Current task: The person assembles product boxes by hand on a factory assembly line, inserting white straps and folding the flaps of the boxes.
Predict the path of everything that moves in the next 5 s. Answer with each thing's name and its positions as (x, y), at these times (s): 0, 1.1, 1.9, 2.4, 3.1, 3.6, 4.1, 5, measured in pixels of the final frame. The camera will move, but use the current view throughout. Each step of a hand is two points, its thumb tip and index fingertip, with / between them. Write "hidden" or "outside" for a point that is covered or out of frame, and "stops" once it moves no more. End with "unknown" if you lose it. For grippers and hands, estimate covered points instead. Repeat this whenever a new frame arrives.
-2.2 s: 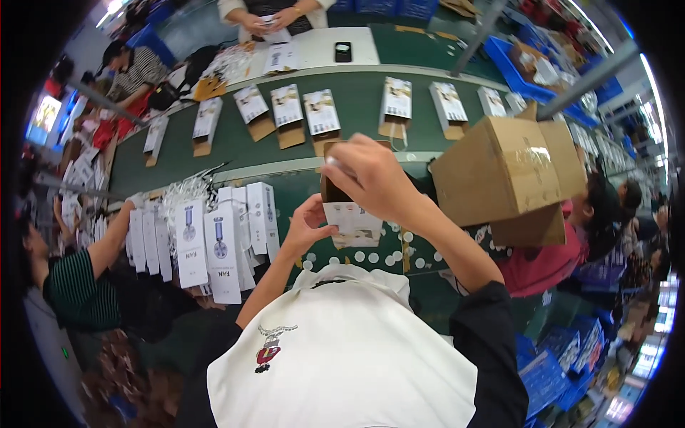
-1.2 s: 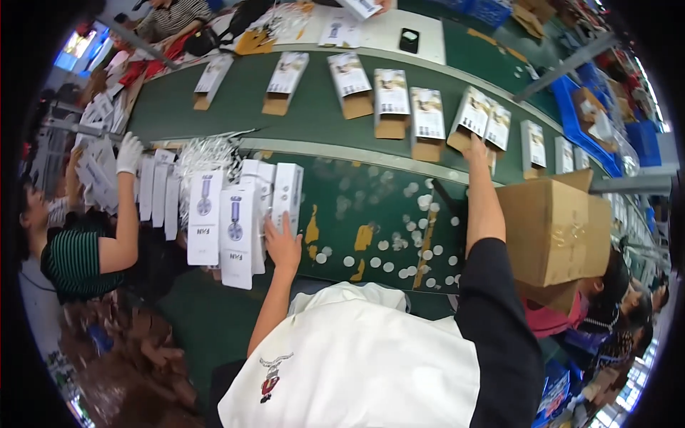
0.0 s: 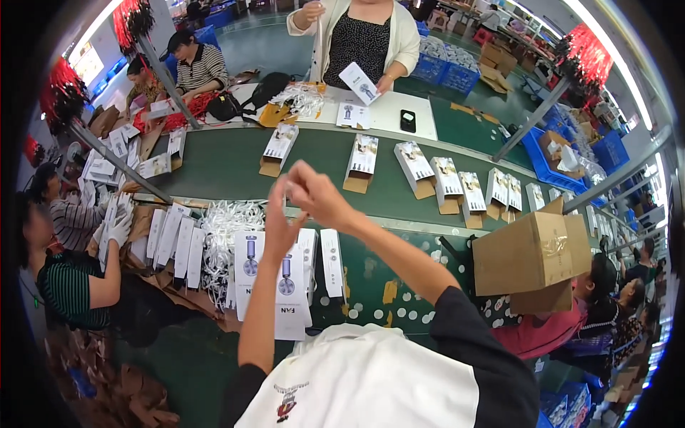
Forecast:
white fan product box: (332, 262) (332, 262) (329, 259) (367, 262) (392, 274) (396, 272) (391, 255) (380, 162)
white fan product box: (306, 255) (306, 255) (306, 255) (306, 255) (306, 255) (306, 255) (306, 255) (371, 290)
white lanyard strap: (286, 197) (392, 213) (352, 314) (400, 234) (389, 249) (412, 228) hidden hidden
left hand: (304, 214)/(284, 190) (393, 246)/(383, 258) (334, 308)/(335, 303) (373, 252)/(377, 248) (379, 277)/(387, 256) (385, 273)/(395, 257) (376, 255)/(387, 242) (369, 327)/(386, 312)
right hand: (295, 189)/(298, 188) (416, 175)/(410, 188) (364, 312)/(371, 322) (441, 207)/(441, 222) (390, 247)/(395, 245) (422, 200)/(429, 197) (402, 273)/(413, 253) (348, 216)/(341, 205)

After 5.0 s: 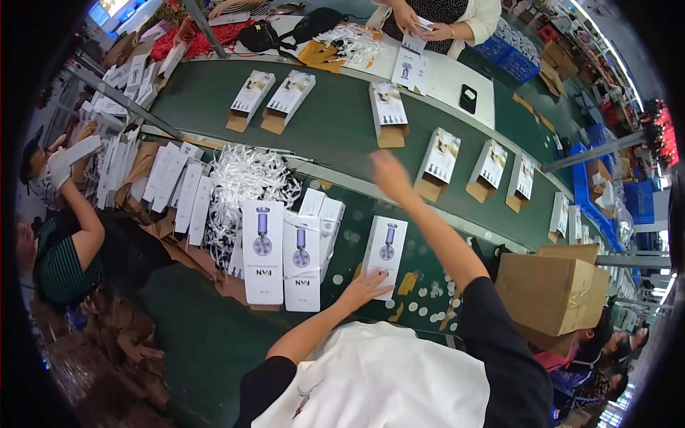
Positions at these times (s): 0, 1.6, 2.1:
white fan product box: (384, 255) (327, 202) (305, 187)
left hand: (372, 294)/(394, 284) (327, 173)/(329, 174) (306, 169)/(306, 164)

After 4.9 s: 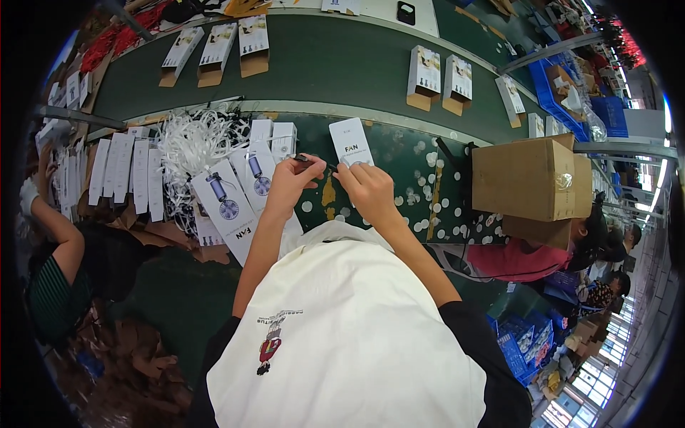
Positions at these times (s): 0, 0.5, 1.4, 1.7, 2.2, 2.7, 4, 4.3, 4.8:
white fan product box: (352, 152) (352, 152) (454, 158) (407, 126) (407, 136) (411, 152) (434, 122) (364, 91) (381, 82)
white lanyard strap: (326, 166) (356, 177) (586, 160) (607, 178) (638, 164) (577, 149) hidden hidden hidden
left hand: (321, 164)/(322, 164) (300, 160)/(301, 166) (411, 182)/(425, 135) (355, 107)/(377, 110) (352, 121)/(389, 136) (358, 134)/(394, 154) (353, 113)/(390, 111) (333, 111)/(350, 108) (376, 120)/(355, 97)
right hand: (338, 177)/(344, 172) (376, 166)/(383, 167) (596, 151)/(597, 139) (633, 128)/(632, 115) unknown

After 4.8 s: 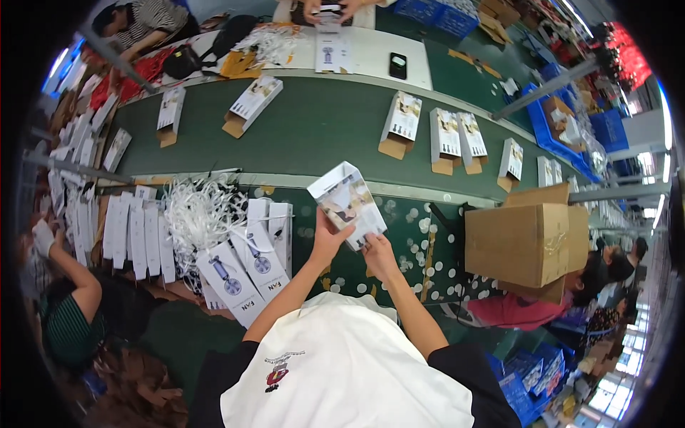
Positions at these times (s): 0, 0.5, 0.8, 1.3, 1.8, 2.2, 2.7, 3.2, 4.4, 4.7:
white fan product box: (348, 203) (387, 155) (396, 139) (398, 135) outside stops
white fan product box: (229, 281) (229, 281) (229, 281) (229, 281) (209, 299) (192, 343) (203, 354) (163, 342) (167, 286) (194, 313)
white lanyard strap: hidden hidden hidden hidden hidden hidden (158, 277) (111, 370) (253, 275) (214, 289)
left hand: (351, 226)/(331, 200) (338, 227)/(331, 215) (307, 255)/(309, 246) (254, 296)/(254, 289) (226, 305)/(186, 298) (189, 368)/(178, 345) (178, 386)/(185, 355) (146, 371)/(152, 331) (142, 306)/(149, 284) (163, 331)/(175, 307)
right hand: (367, 234)/(362, 226) (392, 174)/(389, 167) (399, 161)/(401, 157) (392, 153)/(395, 152) (236, 268)/(227, 252) (202, 268)/(208, 258) (155, 276)/(161, 275) (86, 342)/(102, 352) (219, 279)/(213, 275) (203, 278)/(206, 276)

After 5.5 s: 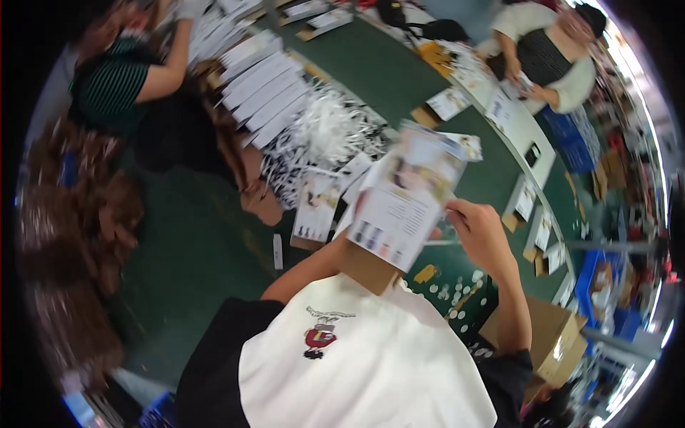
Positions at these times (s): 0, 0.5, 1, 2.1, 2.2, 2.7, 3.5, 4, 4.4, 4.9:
white fan product box: (405, 203) (344, 206) (457, 221) (480, 214) (482, 215) (501, 221) (503, 225) (502, 232) (507, 246) (501, 245)
white lanyard strap: (446, 230) (401, 227) (497, 266) (552, 274) (558, 275) hidden hidden (566, 276) (581, 264) (562, 252)
left hand: (373, 169)/(426, 167) (282, 200)/(350, 189) (418, 194)/(490, 220) (492, 201)/(499, 207) (494, 203)/(499, 209) (517, 211)/(519, 217) (518, 216)/(521, 225) (518, 225)/(517, 235) (518, 235)/(515, 251) (510, 235)/(511, 248)
right hand: (458, 214)/(451, 210) (443, 233)/(452, 242) (506, 272)/(499, 278) (554, 293)/(557, 290) (564, 295)/(568, 292) (500, 268)/(515, 251) (534, 258)/(529, 252) (590, 269)/(581, 273) (597, 253)/(590, 255) (568, 240)/(564, 244)

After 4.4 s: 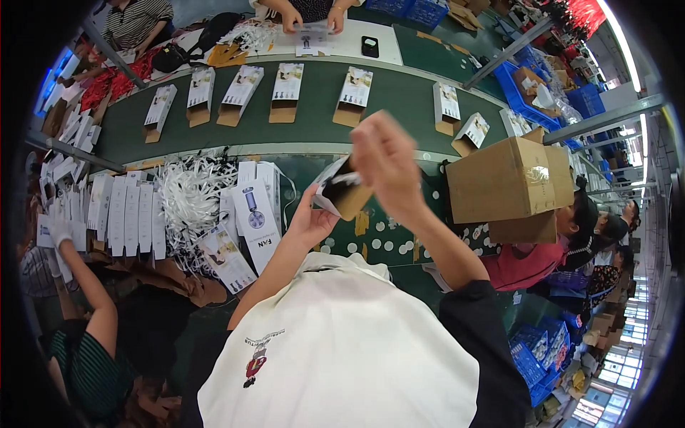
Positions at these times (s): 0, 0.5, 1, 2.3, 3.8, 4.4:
white fan product box: (341, 187) (336, 191) (305, 173) (144, 116) hidden (180, 61)
white fan product box: (226, 259) (226, 259) (226, 259) (135, 237) (70, 211) (203, 178)
left hand: (315, 183)/(336, 194) (309, 191)/(330, 196) (276, 176)/(296, 179) (137, 252)/(130, 246) (67, 222)/(77, 177) (161, 198)/(208, 181)
right hand: (367, 130)/(362, 143) (335, 149)/(342, 155) (306, 223)/(300, 192) (133, 140)/(134, 135) unknown

